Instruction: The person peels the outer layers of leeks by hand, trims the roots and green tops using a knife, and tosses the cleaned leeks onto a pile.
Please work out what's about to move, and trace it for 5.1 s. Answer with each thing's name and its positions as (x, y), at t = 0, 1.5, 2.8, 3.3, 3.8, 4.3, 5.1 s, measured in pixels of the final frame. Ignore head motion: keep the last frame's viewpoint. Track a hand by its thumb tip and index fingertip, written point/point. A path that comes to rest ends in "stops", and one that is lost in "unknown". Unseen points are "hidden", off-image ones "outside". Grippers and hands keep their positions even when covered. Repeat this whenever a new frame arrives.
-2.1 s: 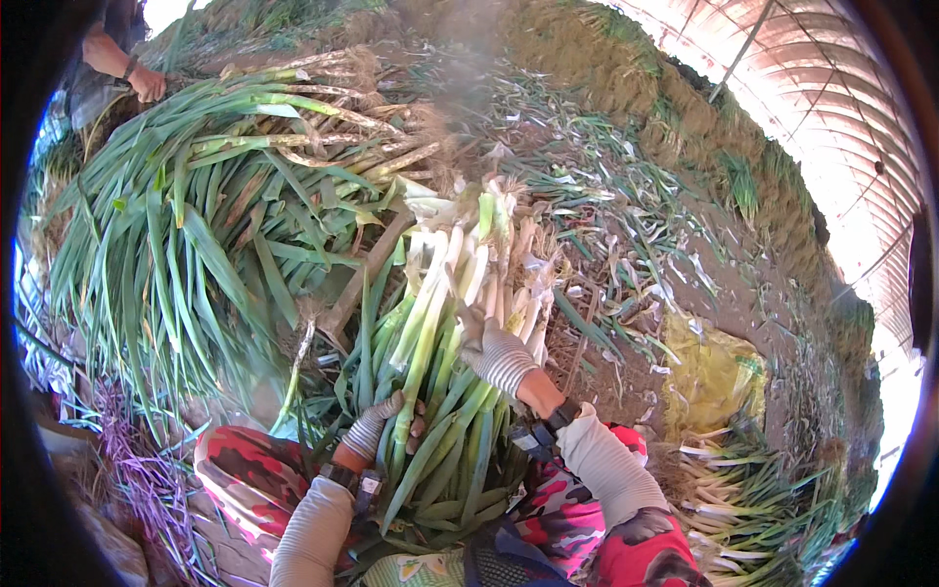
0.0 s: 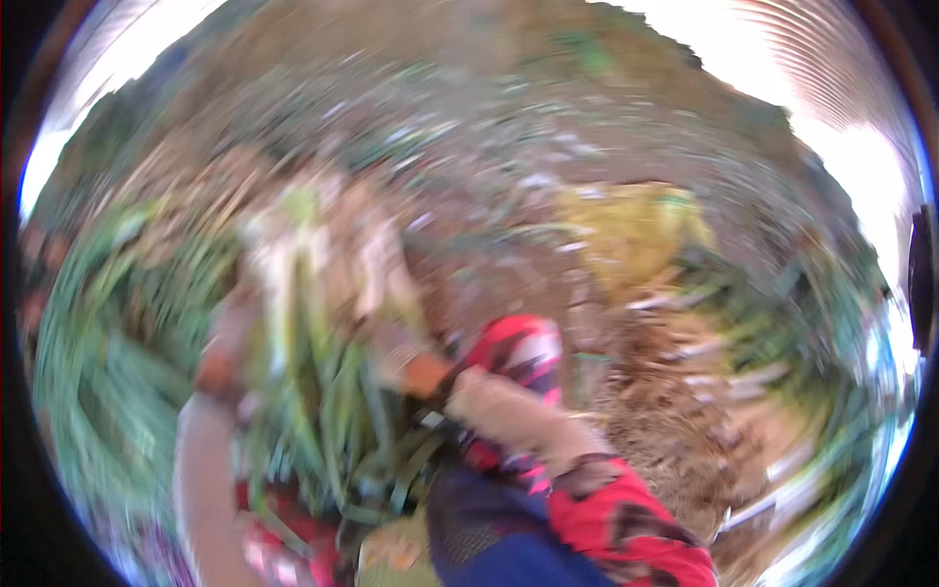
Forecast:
knife: hidden (371, 360) (310, 339) (330, 360) (330, 363) (365, 358) (386, 379)
leek: (279, 301) (276, 331) (265, 342) stops
leek: (103, 282) (103, 282) (103, 282) (115, 279) (151, 344) (212, 340) (326, 355)
left hand: (269, 299)/(270, 293) (293, 395)/(290, 379) unknown
right hand: (378, 359)/(377, 331) (386, 402)/(390, 361) (343, 388)/(333, 344) (364, 403)/(346, 349) (369, 402)/(349, 348) (367, 402)/(369, 347) (401, 429)/(412, 388)

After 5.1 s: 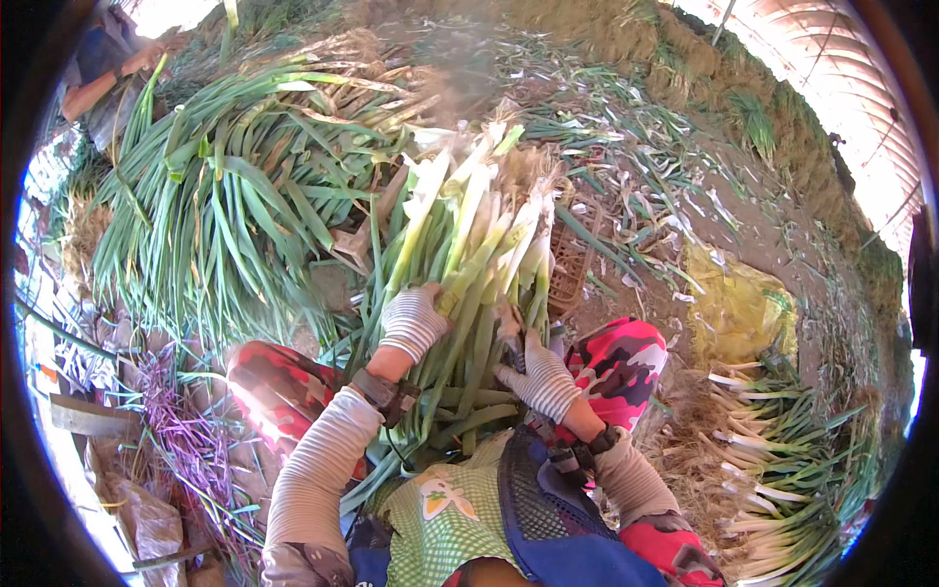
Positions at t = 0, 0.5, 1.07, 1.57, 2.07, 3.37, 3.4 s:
knife: (508, 323) (495, 333) (491, 333) (503, 264) (506, 237) (508, 232) (494, 245)
leek: (462, 276) (456, 273) (450, 260) (462, 271) (448, 266) (432, 275) (430, 272)
left hand: (451, 318)/(437, 290) (443, 300)/(434, 283) (433, 294)/(428, 278) (445, 313)/(439, 291) (439, 314)/(430, 285) (415, 320)/(420, 310) (411, 312)/(416, 302)
right hand: (497, 373)/(525, 343) (491, 369)/(522, 334) (483, 383)/(511, 340) (488, 294)/(520, 279) (485, 271)/(519, 247) (493, 264)/(519, 253) (486, 278)/(510, 258)

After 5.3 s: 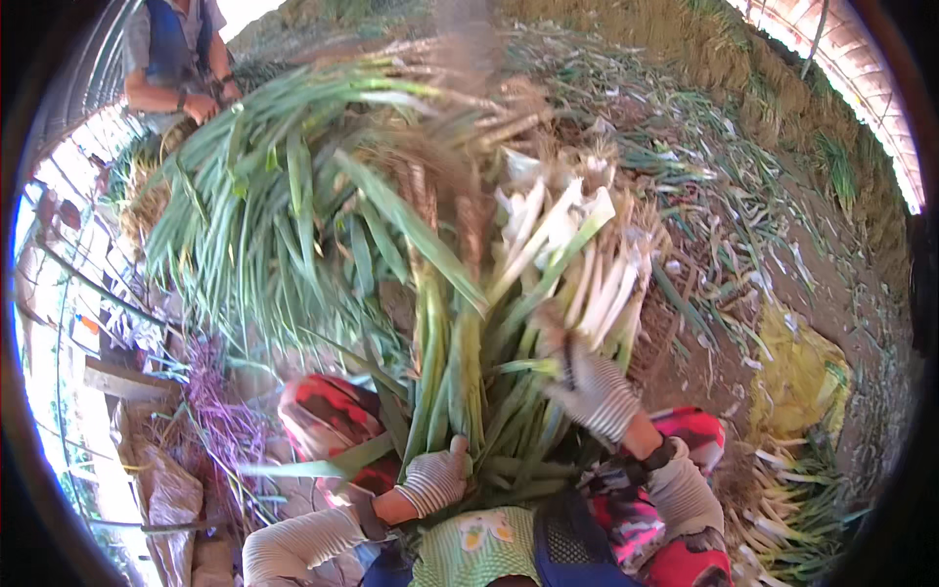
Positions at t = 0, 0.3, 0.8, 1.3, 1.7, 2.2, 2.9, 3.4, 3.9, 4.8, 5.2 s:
knife: (552, 330) (513, 392) (516, 374) (518, 377) (506, 397) (548, 424) (544, 369) (529, 319) (582, 423) (589, 331) (638, 345)
leek: (468, 330) (476, 343) (471, 342) (471, 342) (465, 324) (505, 338) (508, 354) (504, 363) (533, 346) (549, 361) (572, 372)
left hand: (460, 457)/(452, 425) (463, 433)/(448, 426) (460, 352)/(453, 327) (447, 335)/(449, 324) (468, 372)/(446, 333) (510, 377)/(503, 345) (515, 403)/(509, 361) (523, 410)/(513, 370) (543, 393)/(521, 340) (554, 428)/(534, 384) (559, 423)/(550, 377)
right hand: (547, 384)/(568, 340) (524, 443)/(543, 400) (514, 430)/(548, 391) (515, 433)/(547, 397) (512, 454)/(543, 408) (542, 479)/(577, 430) (537, 417)/(571, 376) (531, 368)/(556, 326) (573, 478)/(612, 429) (575, 375)/(613, 341) (618, 385)/(662, 356)

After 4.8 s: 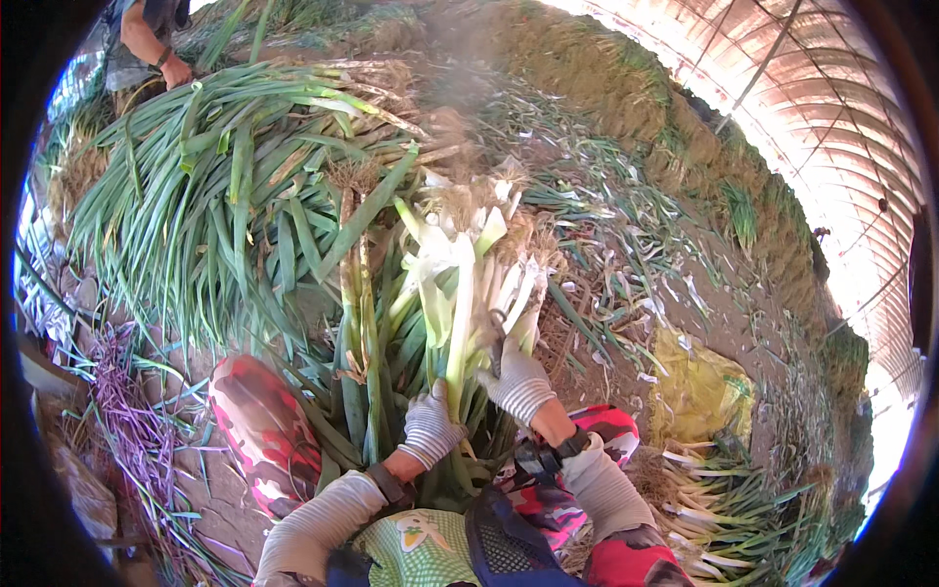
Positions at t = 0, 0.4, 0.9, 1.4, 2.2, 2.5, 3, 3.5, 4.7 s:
knife: (490, 330) (535, 343) (534, 318) (427, 359) (475, 421) (466, 373) (453, 322) (500, 354) (432, 388)
leek: (458, 352) (479, 362) (468, 371) (470, 357) (470, 357) (470, 357) hidden hidden hidden
leek: (368, 316) (368, 316) (368, 316) (366, 309) (447, 348) (436, 341) (427, 343) (471, 381) (464, 364)
left hand: (461, 425)/(438, 384) (465, 420)/(453, 377) (449, 405)/(440, 370) (393, 370)/(368, 318) (451, 395)/(432, 355) (445, 391)/(433, 363) (437, 392)/(438, 370) (466, 425)/(457, 386) (372, 357)/(349, 335)
right hand: (479, 370)/(512, 340) (520, 378)/(558, 353) (511, 351)/(548, 319) (427, 406)/(453, 374) (476, 466)/(504, 429) (469, 417)/(496, 383) (458, 363)/(482, 332) (494, 399)/(526, 367) (448, 444)/(465, 397)

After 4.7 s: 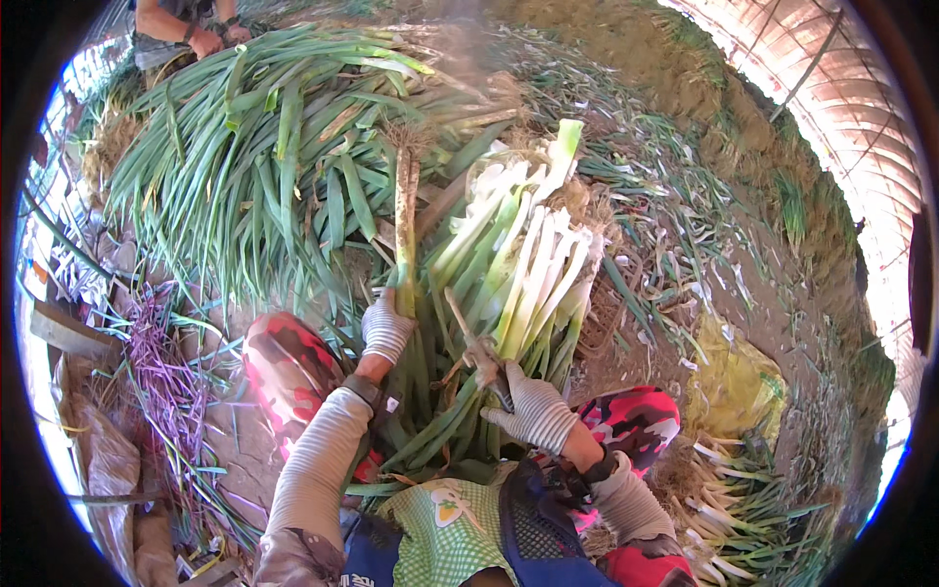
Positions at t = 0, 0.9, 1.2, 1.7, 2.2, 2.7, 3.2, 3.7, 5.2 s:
knife: (478, 352) (534, 346) (537, 303) (531, 327) (525, 384) (502, 411) (544, 284) (536, 268) (532, 383)
leek: (406, 276) (505, 308) (503, 306) (493, 306) (491, 308) (486, 305) (501, 300) (502, 297) (528, 311)
leek: (403, 263) (403, 263) (403, 263) (403, 263) (403, 263) (403, 263) (403, 263) (403, 263) (507, 274)
left hand: (419, 317)/(397, 294) (496, 332)/(484, 312) (489, 331)/(487, 318) (476, 324)/(473, 315) (473, 314)/(473, 314) (459, 311)/(462, 316) (474, 328)/(477, 328) (475, 333)/(471, 330) (519, 317)/(504, 287)
right hand: (489, 411)/(511, 365) (521, 386)/(555, 358) (526, 343)/(558, 318) (523, 371)/(555, 340) (518, 424)/(553, 390) (512, 463)/(537, 416) (529, 326)/(559, 305) (526, 308)/(553, 297) (525, 421)/(561, 385)

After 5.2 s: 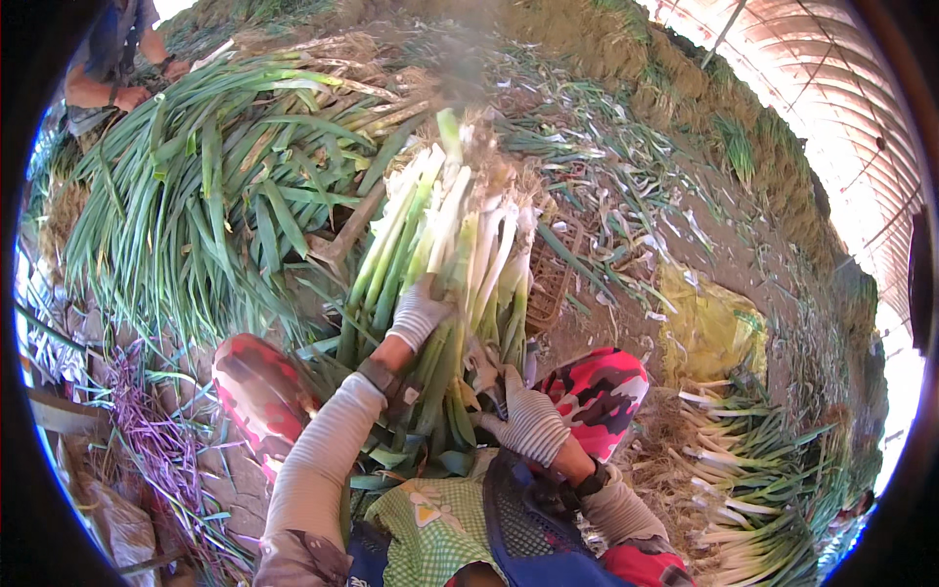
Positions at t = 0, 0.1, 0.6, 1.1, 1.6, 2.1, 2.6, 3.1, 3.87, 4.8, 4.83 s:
knife: (483, 367) (484, 363) (467, 356) (474, 366) (481, 245) (469, 300) (483, 354) (482, 258) (479, 292) (496, 315) (514, 309)
leek: (436, 264) (431, 266) (423, 270) (441, 278) (443, 265) (425, 256) (426, 290) (428, 285) (416, 299) (405, 331) (407, 327)
left hand: (460, 304)/(441, 277) (446, 302)/(423, 272) (437, 312)/(423, 288) (439, 311)/(424, 291) (444, 318)/(424, 303) (419, 293)/(409, 277) (417, 336)/(399, 311) (419, 350)/(403, 323) (404, 339)/(397, 312) (400, 372)/(394, 347) (405, 366)/(395, 342)
right hand: (483, 406)/(513, 363) (484, 407)/(513, 363) (467, 399)/(493, 361) (469, 411)/(498, 367) (472, 280)/(504, 257) (465, 345)/(493, 308) (481, 393)/(508, 354) (472, 303)/(499, 285) (468, 340)/(502, 307) (481, 353)/(509, 323) (494, 344)/(526, 319)

